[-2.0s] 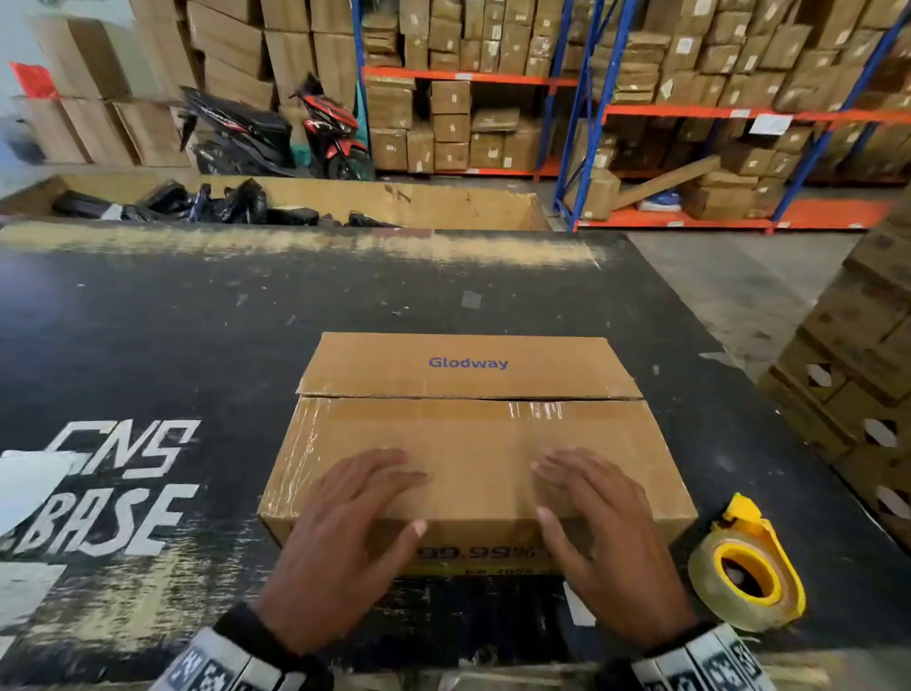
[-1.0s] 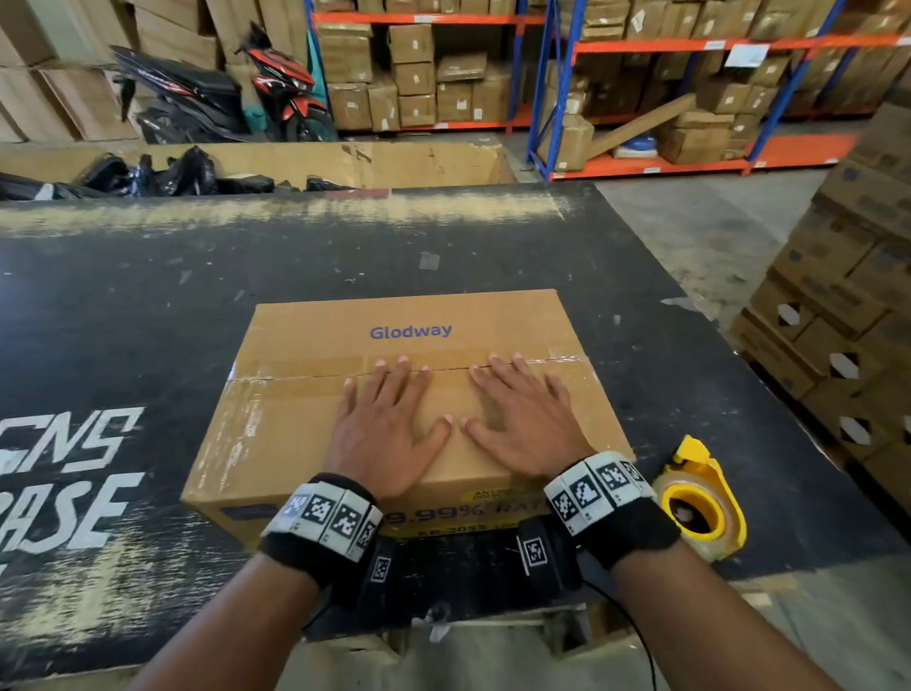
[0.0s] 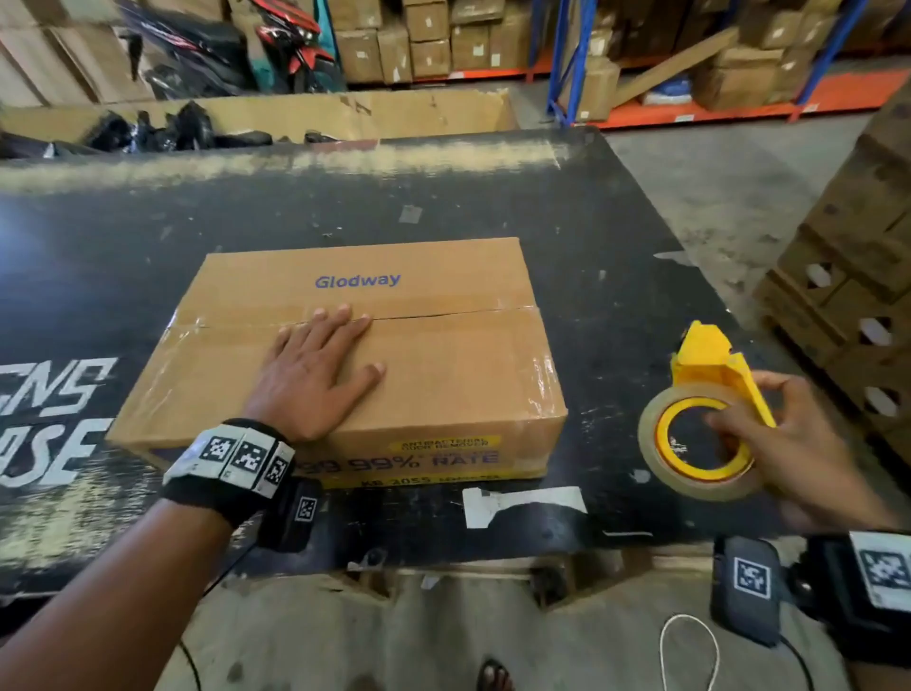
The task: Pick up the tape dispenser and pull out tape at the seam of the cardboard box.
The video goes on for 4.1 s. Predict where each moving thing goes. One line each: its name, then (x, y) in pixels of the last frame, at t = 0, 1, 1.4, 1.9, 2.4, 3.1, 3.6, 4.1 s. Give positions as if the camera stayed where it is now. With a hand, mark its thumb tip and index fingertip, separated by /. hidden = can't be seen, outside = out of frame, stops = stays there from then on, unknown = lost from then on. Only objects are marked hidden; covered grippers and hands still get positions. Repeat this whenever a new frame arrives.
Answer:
yellow tape dispenser with clear tape roll: (707, 420) (274, 268) (182, 269) (142, 271) (160, 281) (153, 282) (385, 260) (431, 267)
left hand: (378, 362)/(366, 316) (180, 379)/(208, 321) (126, 282)/(150, 274) (139, 290)/(153, 265) (165, 340)/(180, 329) (170, 351)/(179, 301) (169, 350)/(184, 301) (378, 349)/(346, 288)
right hand: (703, 413)/(731, 379) (288, 290)/(299, 247) (199, 291)/(199, 251) (159, 291)/(152, 231) (153, 293)/(174, 259) (157, 294)/(148, 256) (407, 280)/(376, 234) (410, 284)/(377, 252)

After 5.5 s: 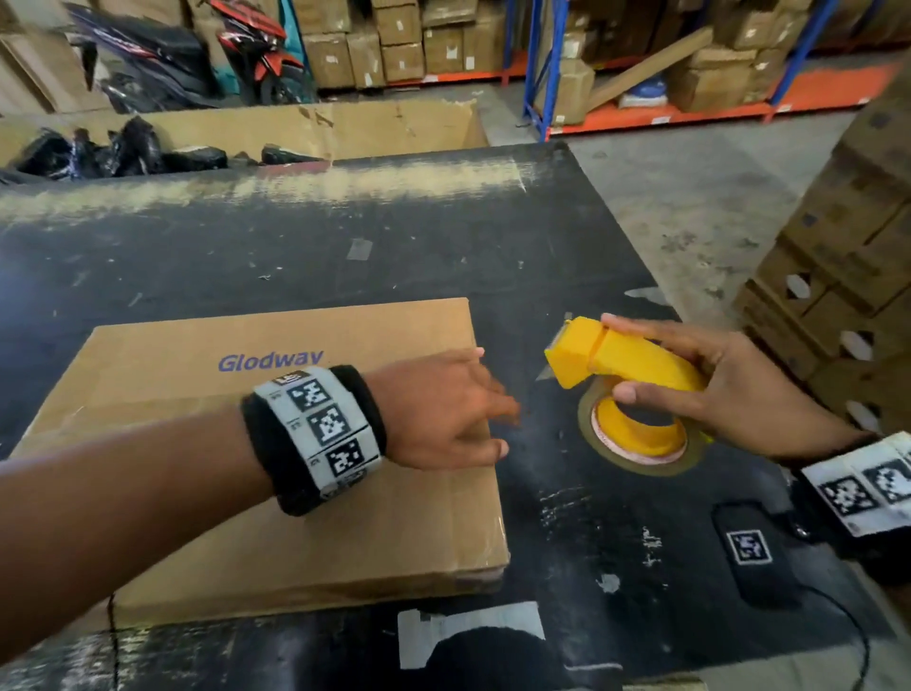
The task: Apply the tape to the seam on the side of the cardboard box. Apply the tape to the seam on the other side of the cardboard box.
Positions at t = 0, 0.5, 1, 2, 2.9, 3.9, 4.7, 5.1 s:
yellow tape dispenser with clear tape roll: (633, 389) (602, 407) (418, 466) (434, 399) outside outside outside outside
left hand: (506, 447)/(520, 424) (539, 320)/(567, 290) (442, 261)/(459, 245) (457, 294)/(474, 290) (457, 318)/(475, 279) (542, 646)/(586, 623) (104, 336)/(169, 288) (40, 268)/(87, 255)
right hand: (619, 398)/(601, 323) (578, 429)/(641, 322) (349, 465)/(468, 326) (394, 384)/(474, 318) outside/(519, 665) outside unknown

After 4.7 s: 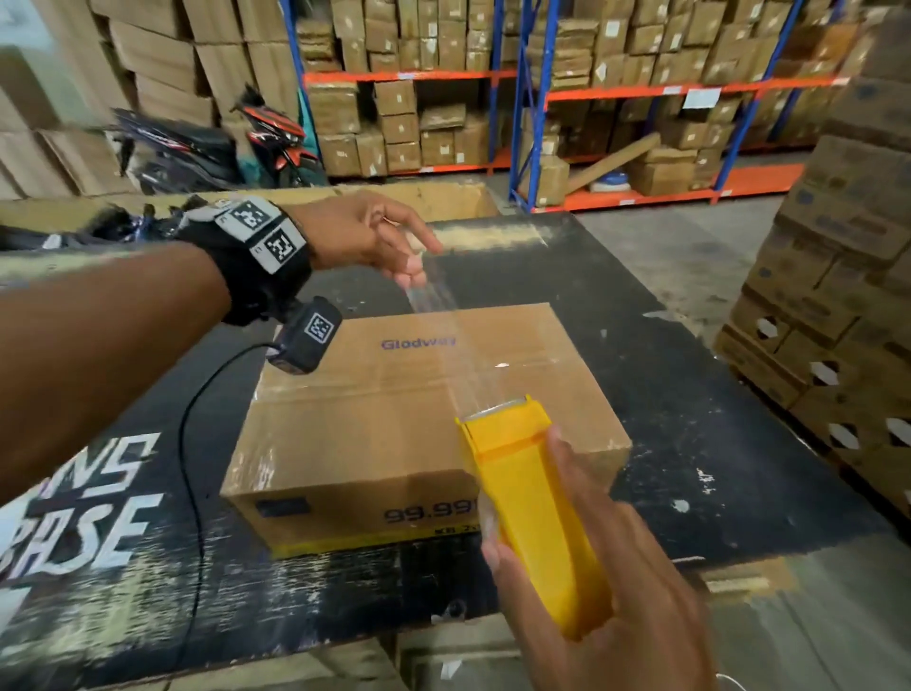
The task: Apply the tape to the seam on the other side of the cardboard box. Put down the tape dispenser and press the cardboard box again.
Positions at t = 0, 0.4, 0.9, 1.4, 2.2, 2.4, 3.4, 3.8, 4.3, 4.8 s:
yellow tape dispenser with clear tape roll: (535, 513) (254, 402) (201, 375) (197, 373) (184, 532) (180, 580) (336, 500) (605, 432) (687, 445) (657, 454)
left hand: (420, 276)/(437, 257) (290, 267)/(307, 263) (295, 309)/(307, 305) (285, 322)/(301, 313) (280, 349)/(306, 328) (279, 348)/(305, 328) (248, 492)/(292, 440) (513, 468)/(535, 417) (629, 443)/(608, 385) (642, 441)/(613, 383)
right hand: (480, 568)/(540, 430) (197, 439)/(271, 345) (150, 388)/(232, 339) (153, 380)/(233, 334) unknown

